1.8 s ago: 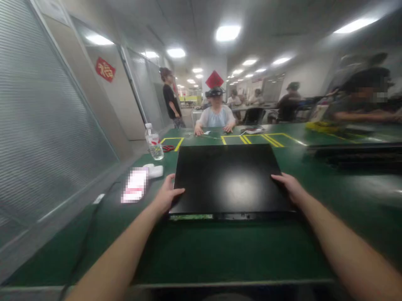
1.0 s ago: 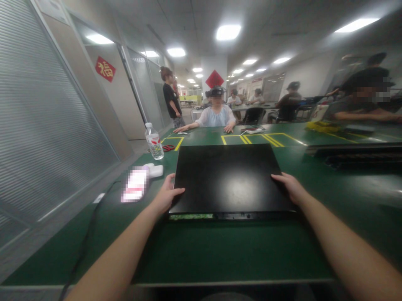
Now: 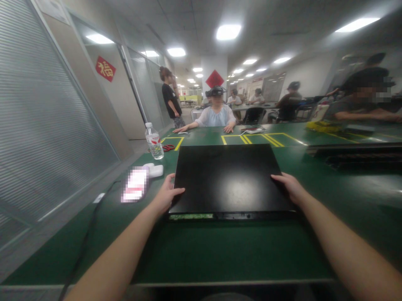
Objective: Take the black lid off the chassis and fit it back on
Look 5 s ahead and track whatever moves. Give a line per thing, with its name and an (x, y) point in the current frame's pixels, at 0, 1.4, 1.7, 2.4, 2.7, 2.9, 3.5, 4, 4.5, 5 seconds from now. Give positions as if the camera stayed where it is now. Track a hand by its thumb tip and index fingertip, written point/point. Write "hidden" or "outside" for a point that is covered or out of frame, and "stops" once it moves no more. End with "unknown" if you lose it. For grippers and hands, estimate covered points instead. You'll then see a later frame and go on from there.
flat black lid panel: (229, 178) (228, 179) (227, 180) (223, 179) (222, 180) (221, 179) (217, 179) (213, 180) (216, 181) (217, 181)
left hand: (187, 190)/(179, 176) (187, 190)/(180, 177) (185, 189)/(179, 176) (182, 187)/(176, 175) (177, 185)/(174, 175) (174, 182)/(174, 174) (168, 180)/(171, 173) (167, 176)/(169, 171) (169, 180)/(173, 170) (171, 180)/(174, 171)

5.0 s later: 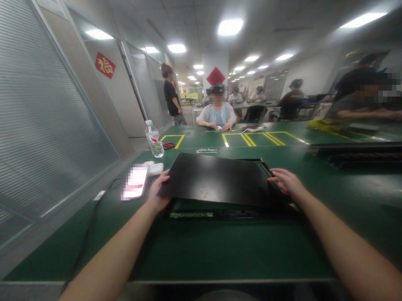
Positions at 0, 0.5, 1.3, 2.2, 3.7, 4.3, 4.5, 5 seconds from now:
left hand: (171, 178)/(174, 169) (171, 179)/(174, 169) (179, 182)/(181, 172) (183, 183)/(185, 174) (182, 182)/(181, 175) stops

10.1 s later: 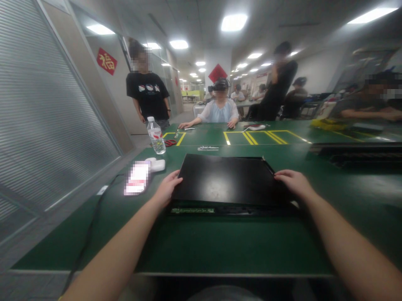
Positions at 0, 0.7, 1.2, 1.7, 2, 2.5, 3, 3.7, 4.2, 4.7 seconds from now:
left hand: (183, 180)/(184, 170) (184, 179)/(184, 170) (183, 181)/(182, 175) (183, 186)/(183, 180) (183, 186)/(183, 181) (183, 186)/(183, 181) (182, 186)/(183, 180) (182, 187)/(182, 179) (178, 184)/(178, 176) (176, 184)/(178, 182)

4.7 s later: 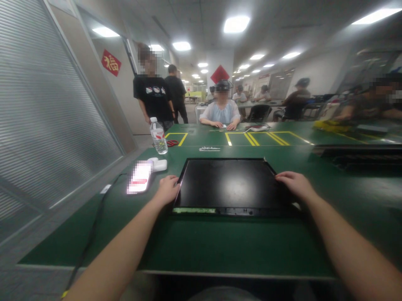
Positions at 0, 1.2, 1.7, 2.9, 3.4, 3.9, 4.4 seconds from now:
left hand: (179, 184)/(181, 182) (181, 181)/(177, 172) (184, 181)/(185, 173) (185, 186)/(184, 177) (184, 184)/(183, 173) (184, 177)/(183, 166) (184, 177)/(182, 164)

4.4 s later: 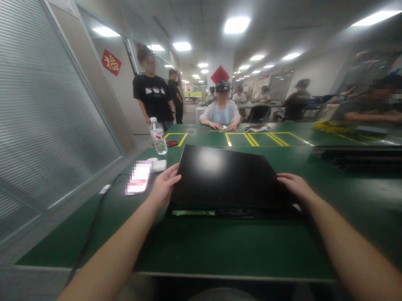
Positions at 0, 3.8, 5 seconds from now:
flat black lid panel: (227, 176) hidden (218, 174)
left hand: (183, 177)/(182, 164) (180, 172)/(181, 170) (169, 171)/(172, 164)

